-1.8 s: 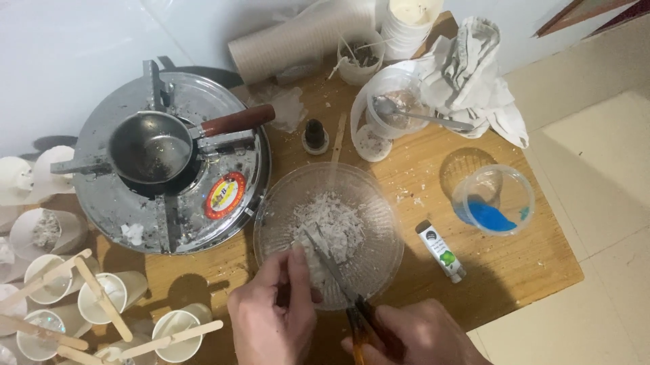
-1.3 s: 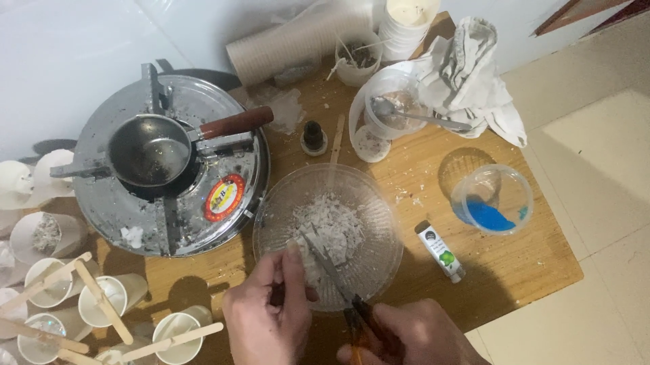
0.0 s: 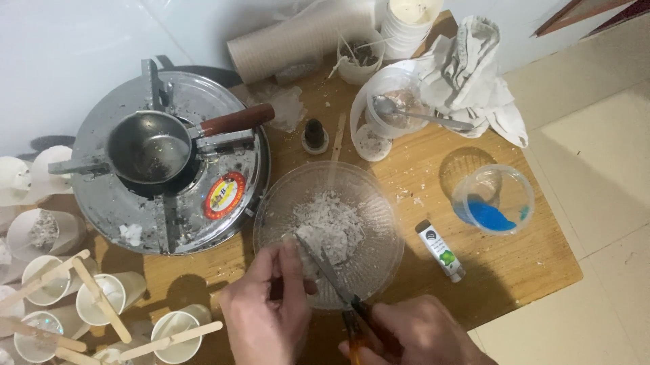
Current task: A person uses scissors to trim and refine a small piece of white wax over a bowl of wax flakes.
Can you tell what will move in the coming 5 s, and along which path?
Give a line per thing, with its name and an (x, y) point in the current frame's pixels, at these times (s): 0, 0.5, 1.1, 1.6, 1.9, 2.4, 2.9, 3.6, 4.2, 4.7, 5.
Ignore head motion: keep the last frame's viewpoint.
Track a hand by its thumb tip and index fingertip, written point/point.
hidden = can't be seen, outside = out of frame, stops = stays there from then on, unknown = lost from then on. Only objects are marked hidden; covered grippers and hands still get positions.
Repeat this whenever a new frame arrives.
orange-handled scissors: (347, 300) (341, 301) (349, 293) (349, 294) (350, 291) (347, 292) (342, 287) stops
left hand: (293, 245)/(304, 256) (291, 238)/(300, 260) (299, 251)/(308, 267) (294, 244)/(304, 277) (297, 247)/(306, 271) (293, 242)/(302, 274) (290, 242)/(297, 270) (292, 241)/(299, 271) (290, 243)/(302, 279) (291, 244)/(300, 279) (281, 244)/(287, 286)
right hand: (345, 348)/(390, 355) (340, 349)/(373, 347) (353, 338)/(393, 335) (347, 340)/(388, 346) (344, 351)/(388, 338) (354, 335)/(385, 335) (331, 352)/(384, 334) (353, 334)/(387, 338) (351, 329)/(381, 312) (352, 329)/(391, 334) (342, 341)/(379, 336)

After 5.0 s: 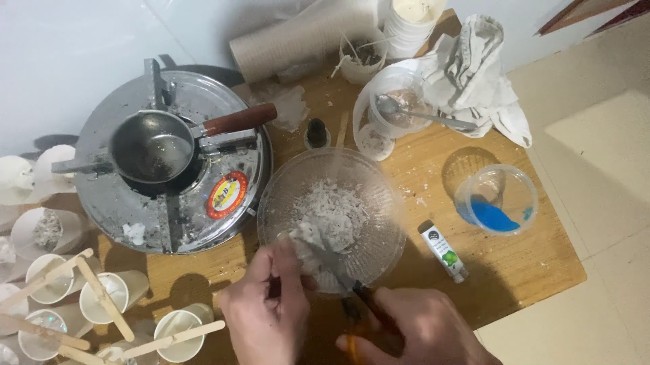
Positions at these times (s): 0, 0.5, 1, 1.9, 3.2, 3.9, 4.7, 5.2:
orange-handled scissors: (348, 285) (369, 291) (379, 268) (375, 277) (362, 281) stops
small white wax disc: (304, 250) (312, 233) (315, 235) (308, 234) (306, 243) stops
left hand: (283, 244)/(289, 286) (297, 238)/(294, 245) (297, 228)/(301, 244) (304, 229)/(319, 254) (302, 243)/(310, 279) (298, 237)/(301, 286) (306, 242)/(311, 292) (303, 243)/(299, 291)
right hand: (344, 342)/(381, 337) (379, 328)/(400, 349) (412, 297)/(392, 294) (375, 320)/(399, 324) (367, 319)/(400, 326) (370, 320)/(401, 334) (354, 326)/(381, 330) (368, 313)/(409, 324)

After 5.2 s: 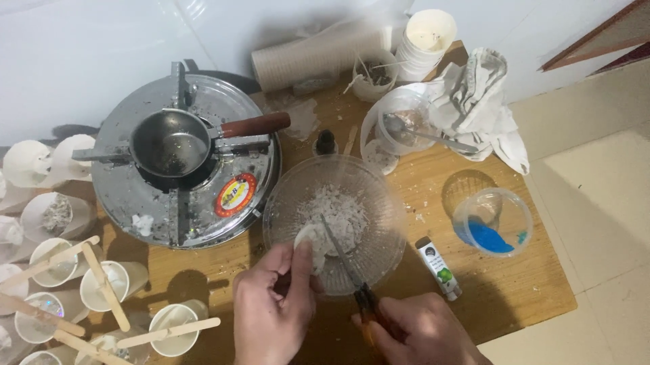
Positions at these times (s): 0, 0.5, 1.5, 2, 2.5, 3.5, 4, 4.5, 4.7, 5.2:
left hand: (307, 246)/(299, 292) (305, 243)/(311, 283) (313, 247)/(326, 273) (308, 244)/(310, 287) (306, 249)/(314, 286) (303, 244)/(317, 271) (298, 242)/(298, 284) (307, 244)/(313, 285) (306, 245)/(305, 287) (302, 242)/(306, 282)
right hand: (362, 322)/(402, 336) (352, 338)/(391, 342) (357, 335)/(406, 336) (356, 320)/(396, 341) (376, 344)/(400, 347) (356, 336)/(396, 347) (346, 333)/(371, 344) (365, 339)/(392, 348) (355, 331)/(399, 347) (354, 331)/(397, 341)

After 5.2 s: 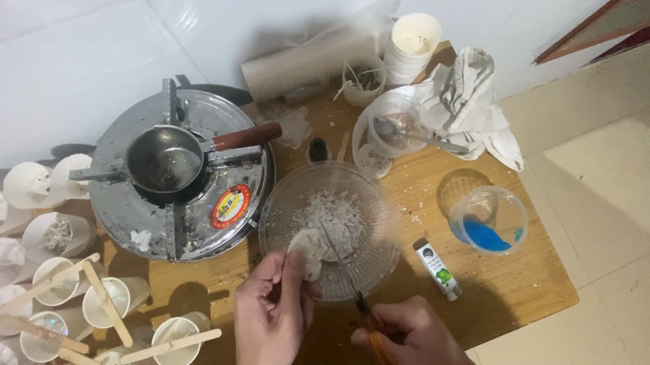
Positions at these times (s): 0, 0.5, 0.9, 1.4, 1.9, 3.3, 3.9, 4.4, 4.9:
orange-handled scissors: (359, 295) (354, 303) (348, 293) (356, 295) (345, 298) (347, 302) (343, 293) (350, 298) (350, 302)
left hand: (297, 250)/(303, 290) (302, 251)/(308, 287) (304, 254)/(316, 288) (304, 258)/(324, 278) (308, 256)/(314, 277) (304, 253)/(304, 297) (300, 254)/(293, 301) (304, 258)/(307, 286) (302, 256)/(318, 295)
right hand: (355, 336)/(398, 345) (356, 344)/(375, 355) (339, 339)/(377, 344) (344, 340)/(376, 351) (347, 340)/(380, 356) (344, 347)/(386, 352) (338, 340)/(368, 339) (358, 336)/(391, 342) (341, 352)/(381, 355)

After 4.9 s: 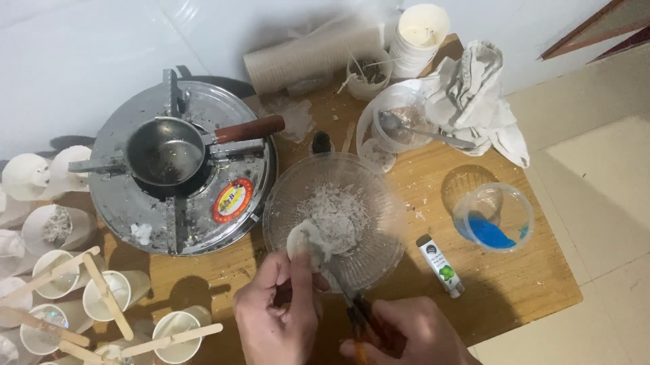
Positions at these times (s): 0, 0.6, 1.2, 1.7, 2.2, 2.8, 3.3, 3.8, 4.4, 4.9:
orange-handled scissors: (351, 298) (350, 298) (351, 291) (350, 291) (350, 289) (345, 285) (349, 286) (354, 285) (364, 298) (391, 279)
small white wax disc: (306, 244) (309, 245) (306, 249) (304, 243) (306, 242) (303, 240) (305, 246) (305, 239) (302, 231) (305, 232)
left hand: (303, 252)/(319, 291) (309, 249)/(314, 291) (309, 252)/(322, 287) (301, 251)/(307, 290) (305, 248)/(315, 287) (299, 247)/(310, 288) (305, 257)/(317, 284) (302, 249)/(308, 281) (299, 243)/(307, 268) (293, 241)/(299, 274)
right hand: (342, 349)/(382, 352) (350, 340)/(389, 350) (355, 328)/(390, 334) (363, 328)/(387, 332) (343, 341)/(384, 341) (351, 329)/(376, 323) (356, 329)/(390, 326) (358, 324)/(368, 329) (367, 340)/(391, 352) (390, 328)/(398, 339)

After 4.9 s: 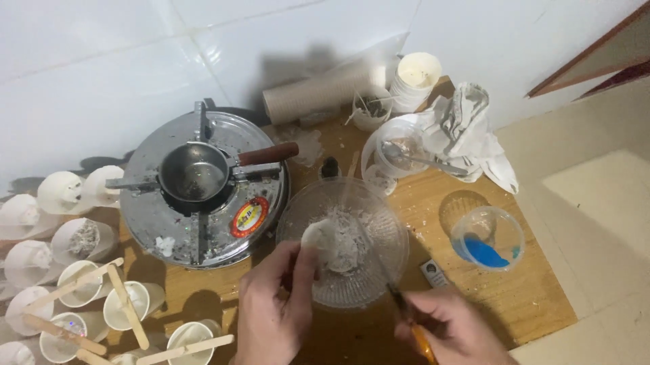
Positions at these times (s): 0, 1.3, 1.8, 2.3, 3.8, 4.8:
orange-handled scissors: (394, 290) (410, 243) (396, 266) (410, 263) (410, 323) (404, 310)
small white wax disc: (318, 242) (326, 278) (350, 242) (388, 280) (310, 285) (356, 276)
left hand: (308, 250)/(312, 281) (331, 294)/(325, 270) (354, 254)/(345, 242) (393, 288)/(379, 288) (305, 292)/(299, 279) (356, 290)/(344, 282)
right hand: (394, 335)/(401, 347) (438, 244)/(463, 265) (432, 278)/(460, 311) (434, 285)/(467, 298) outside (463, 318)/outside

